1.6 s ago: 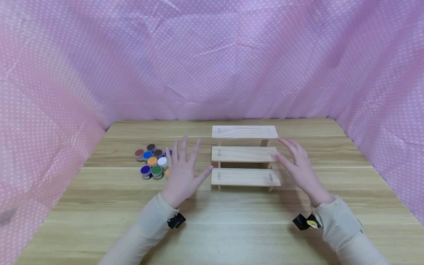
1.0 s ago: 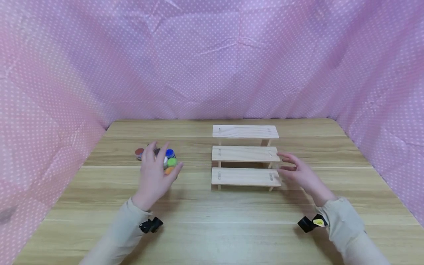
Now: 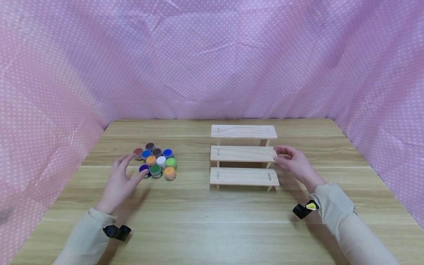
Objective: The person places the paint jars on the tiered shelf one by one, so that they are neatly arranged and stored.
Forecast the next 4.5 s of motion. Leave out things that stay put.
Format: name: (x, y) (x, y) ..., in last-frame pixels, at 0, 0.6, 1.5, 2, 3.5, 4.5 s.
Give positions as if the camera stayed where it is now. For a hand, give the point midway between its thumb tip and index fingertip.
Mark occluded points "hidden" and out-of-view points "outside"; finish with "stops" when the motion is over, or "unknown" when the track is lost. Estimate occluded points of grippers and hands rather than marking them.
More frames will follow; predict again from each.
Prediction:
purple paint jar: (144, 171) (144, 171) (144, 171) (143, 172) (148, 149) (199, 126)
left hand: (136, 163) (142, 168) (144, 170) (143, 171) (144, 145) (197, 121)

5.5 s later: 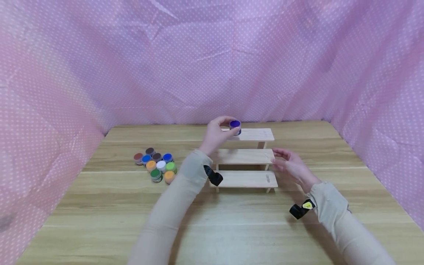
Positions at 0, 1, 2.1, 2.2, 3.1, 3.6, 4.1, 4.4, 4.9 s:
purple paint jar: (235, 127) (258, 129) stops
left hand: (238, 125) (260, 127) (260, 125) (260, 123) (243, 119) (221, 127) (198, 138) (185, 144) (172, 159)

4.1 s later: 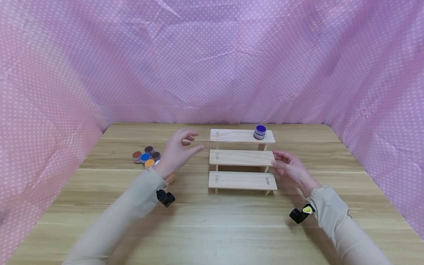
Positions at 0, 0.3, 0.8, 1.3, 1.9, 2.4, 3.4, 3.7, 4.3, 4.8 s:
left hand: (200, 141) (187, 146) (173, 162) (168, 168) (167, 173) (166, 175) (170, 179) (171, 182) (173, 183) (173, 185)

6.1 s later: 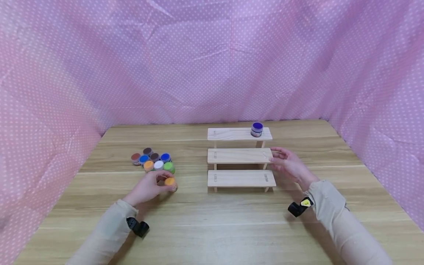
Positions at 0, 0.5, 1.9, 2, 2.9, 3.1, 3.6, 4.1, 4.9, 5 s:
orange paint jar: (170, 183) (171, 176) (191, 142) (195, 139) (216, 134) (219, 134) (224, 129) (237, 126) (242, 128) (242, 128)
left hand: (171, 184) (172, 177) (190, 138) (194, 135) (217, 132) (220, 132) (227, 128) (240, 125) (244, 126) (244, 126)

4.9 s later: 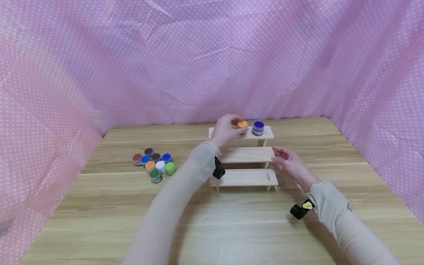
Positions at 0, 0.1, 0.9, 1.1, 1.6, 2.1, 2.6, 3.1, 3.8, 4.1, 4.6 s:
left hand: (244, 125) (245, 125) (247, 125) (247, 126) (245, 124) (241, 123) (234, 125) (223, 132) (196, 146) (186, 150) (169, 161)

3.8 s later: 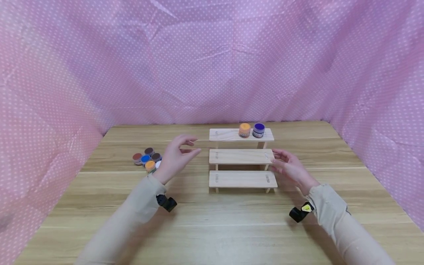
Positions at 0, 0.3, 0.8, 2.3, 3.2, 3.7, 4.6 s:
dark green paint jar: (155, 174) (155, 174) (155, 174) (155, 174) (156, 177) (157, 179) (160, 182)
left hand: (197, 145) (187, 149) (170, 160) (155, 177) (155, 177) (157, 178) (160, 182)

